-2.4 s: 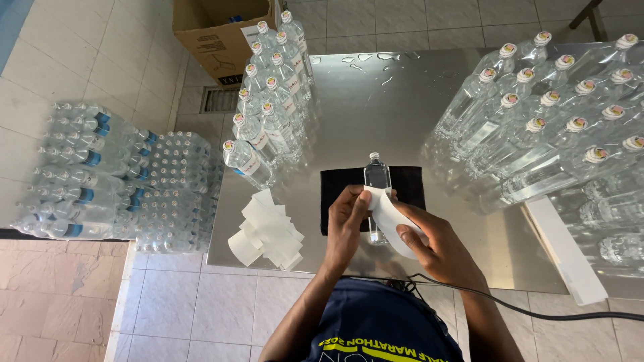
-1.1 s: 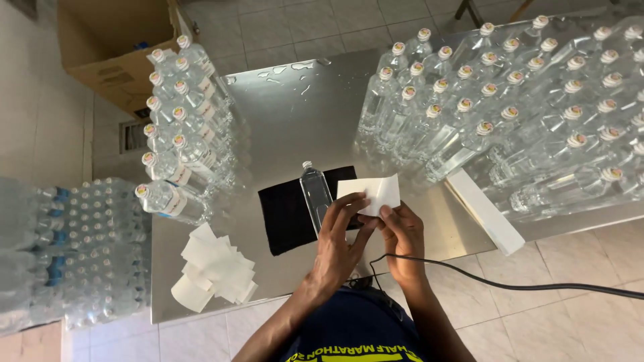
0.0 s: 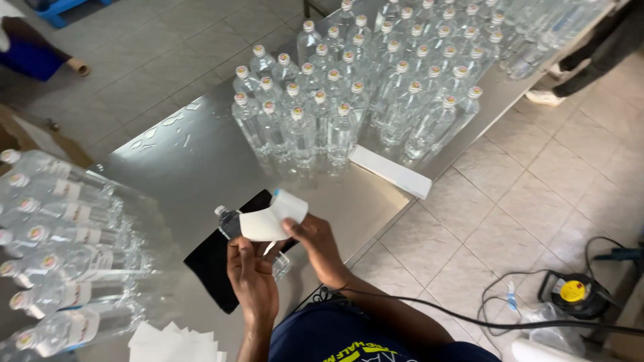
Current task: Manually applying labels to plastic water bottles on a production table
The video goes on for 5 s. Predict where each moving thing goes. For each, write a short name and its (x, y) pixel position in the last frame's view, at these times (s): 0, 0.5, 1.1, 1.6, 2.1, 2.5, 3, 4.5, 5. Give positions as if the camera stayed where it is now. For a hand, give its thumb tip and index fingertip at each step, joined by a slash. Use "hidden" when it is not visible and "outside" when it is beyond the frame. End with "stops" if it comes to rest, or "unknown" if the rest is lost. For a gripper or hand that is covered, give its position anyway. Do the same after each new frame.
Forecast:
printed bottle label: (276, 217) (278, 221) (266, 235) (256, 243) (265, 233) (270, 228) (263, 227) (217, 216) (221, 250)
white label backing paper: (258, 225) (227, 231) (226, 250) (206, 257) (222, 251) (224, 245) (224, 245) hidden hidden
left hand: (242, 243)/(252, 242) (237, 261)/(247, 231) (220, 264)/(236, 256) (199, 274)/(219, 258) (257, 265)/(246, 250) (245, 258)/(248, 253) (221, 258)/(228, 250) (212, 294)/(189, 271) (214, 266)/(202, 248)
right hand: (286, 225)/(277, 218) (283, 224)/(278, 220) (306, 224)/(276, 222) (247, 253)/(253, 239) (260, 253)/(264, 239) (262, 243)/(267, 226) (262, 232)/(265, 221) (242, 240)/(218, 236) (244, 243)/(231, 220)

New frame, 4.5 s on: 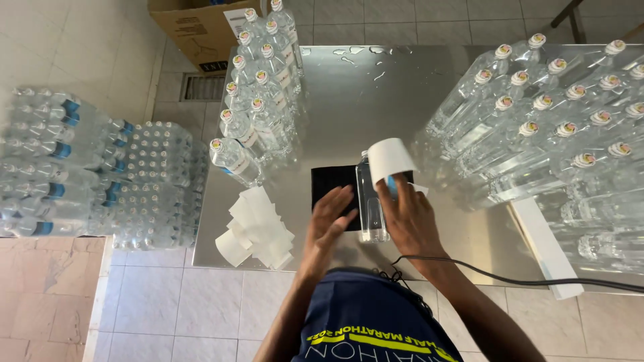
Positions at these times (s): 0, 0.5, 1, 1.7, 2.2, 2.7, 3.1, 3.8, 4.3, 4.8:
clear plastic water bottle: (371, 199) (371, 199) (371, 199) (371, 199) (371, 199) (371, 199) (371, 199) (370, 195) (373, 186) (378, 200)
printed bottle label: (390, 163) (371, 191) (380, 211) (372, 188) (369, 186) (372, 173) (371, 172) (369, 173) (369, 169) (372, 192)
left hand: (346, 219)/(338, 187) (354, 197)/(353, 176) (384, 204)/(386, 208) (352, 189)/(351, 185) (353, 182)/(344, 186) (360, 164)/(344, 175) (357, 162)/(350, 172) (358, 160)/(341, 176) (348, 162)/(352, 170) (344, 171)/(354, 167)
right hand: (392, 197)/(380, 179) (396, 201)/(403, 176) (386, 195)/(385, 188) (388, 186)/(388, 192) (383, 179)/(387, 186) (385, 168)/(388, 176) (386, 168)/(390, 173) (381, 171)/(386, 178) (387, 161)/(390, 167) (408, 173)/(411, 168)

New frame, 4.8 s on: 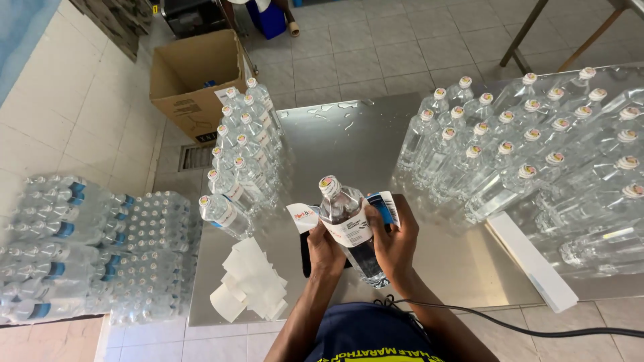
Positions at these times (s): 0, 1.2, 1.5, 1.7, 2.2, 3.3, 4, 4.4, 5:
clear plastic water bottle: (353, 233) (334, 244) (380, 249) (397, 242) (417, 239) (337, 299) (251, 217) (249, 205) (249, 205)
printed bottle label: (348, 227) (341, 258) (338, 234) (390, 250) (404, 203) (326, 294) (254, 222) (252, 208) (252, 208)
left hand: (323, 213)/(332, 208) (269, 309)/(271, 295) (337, 238)/(334, 230) (363, 225)/(371, 200) (427, 276)/(386, 213) (344, 322)/(326, 256) (276, 220)/(240, 210) (270, 222)/(245, 230) (261, 221)/(251, 227)
right hand: (372, 205)/(375, 200) (343, 282)/(366, 219) (362, 280)/(378, 227) (378, 272)/(397, 222) (380, 255)/(406, 223) (342, 304)/(330, 251) (357, 264)/(365, 229) (379, 255)/(387, 234) (478, 223)/(514, 213)

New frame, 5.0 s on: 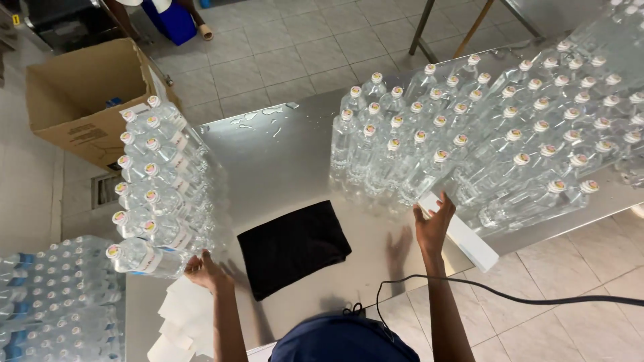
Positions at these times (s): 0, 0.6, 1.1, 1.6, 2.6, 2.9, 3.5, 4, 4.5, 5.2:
black cloth mat: (294, 248) (301, 248) (328, 241) (329, 240) (334, 243) stops
clear plastic water bottle: (425, 179) (423, 196) (373, 227) (335, 242) (341, 243) stops
printed bottle label: hidden hidden hidden hidden hidden (458, 230) (400, 239) (353, 227) (371, 236) (371, 234)
left hand: (203, 249)/(193, 258) (338, 251)/(325, 232) (353, 244)/(343, 224) (318, 255)/(310, 237) (309, 263)/(306, 253) (317, 244)/(320, 234) (395, 214)/(388, 192) (330, 216)/(330, 208) (368, 226)/(365, 209) (296, 225)/(304, 217)
right hand: (415, 207)/(443, 192) (409, 205)/(434, 192) (366, 235)/(387, 207) (324, 234)/(345, 219) (427, 229)/(432, 215) (439, 226)/(440, 221) (398, 218)/(385, 215) (365, 227)/(361, 222) (376, 229)/(367, 220) (384, 235)/(375, 221)

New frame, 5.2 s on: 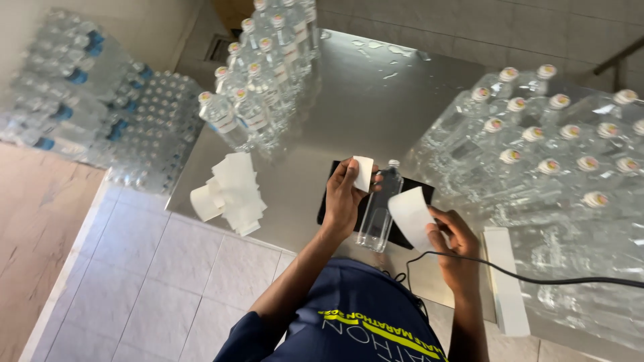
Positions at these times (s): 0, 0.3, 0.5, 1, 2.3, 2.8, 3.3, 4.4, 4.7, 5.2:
printed bottle label: (414, 217) (448, 208) (443, 208) (419, 179) (456, 188) (445, 196) (443, 196) (446, 204) (463, 202) (452, 195)
white label backing paper: (362, 173) (277, 180) (242, 187) hidden hidden hidden hidden hidden hidden hidden
white label backing paper: hidden hidden hidden hidden (417, 179) (404, 182) (392, 182) (336, 173) (247, 178) (238, 175)
left hand: (353, 162)/(365, 161) (271, 178)/(275, 173) (247, 188)/(234, 182) (431, 221)/(436, 195) (386, 181)/(391, 183) (423, 198)/(432, 202) (388, 166)/(403, 189) (332, 174)/(337, 162) (246, 191)/(225, 172) (246, 202)/(235, 190)
right hand: (429, 225)/(430, 207) (457, 220)/(468, 213) (460, 212)/(463, 201) (450, 208)/(448, 206) (457, 198)/(457, 189) (450, 205)/(450, 194) (476, 203)/(474, 192) (445, 204)/(465, 195) (450, 212)/(479, 190) (434, 206)/(464, 189)

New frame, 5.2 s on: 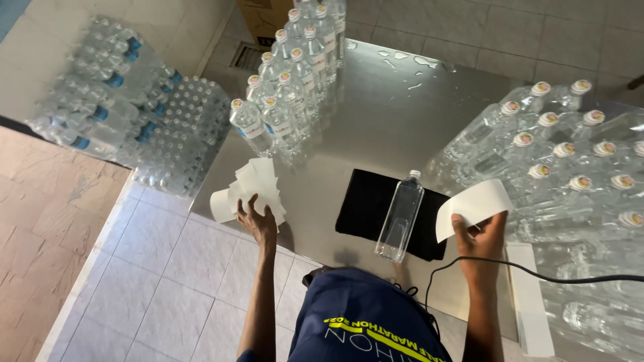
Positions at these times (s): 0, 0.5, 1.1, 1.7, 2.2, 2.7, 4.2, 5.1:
clear plastic water bottle: (401, 217) (401, 217) (401, 217) (401, 217) (401, 217) (401, 217) (399, 219) (429, 206)
printed bottle label: (473, 206) (402, 188) (410, 230) (407, 216) (405, 204) (412, 199) (407, 198) (422, 189)
left hand: (267, 207)/(257, 195) (403, 213)/(400, 183) (415, 218)/(423, 210) (373, 203)/(385, 203) (393, 199)/(395, 206) (406, 179)/(398, 197) (401, 185)/(391, 193) (402, 179)/(407, 173)
right hand: (456, 216)/(488, 200) (411, 231)/(416, 189) (416, 218)/(425, 210) (430, 206)/(434, 205) (422, 209)/(417, 212) (426, 206)/(428, 209) (419, 203)/(423, 206) (473, 195)/(469, 194)

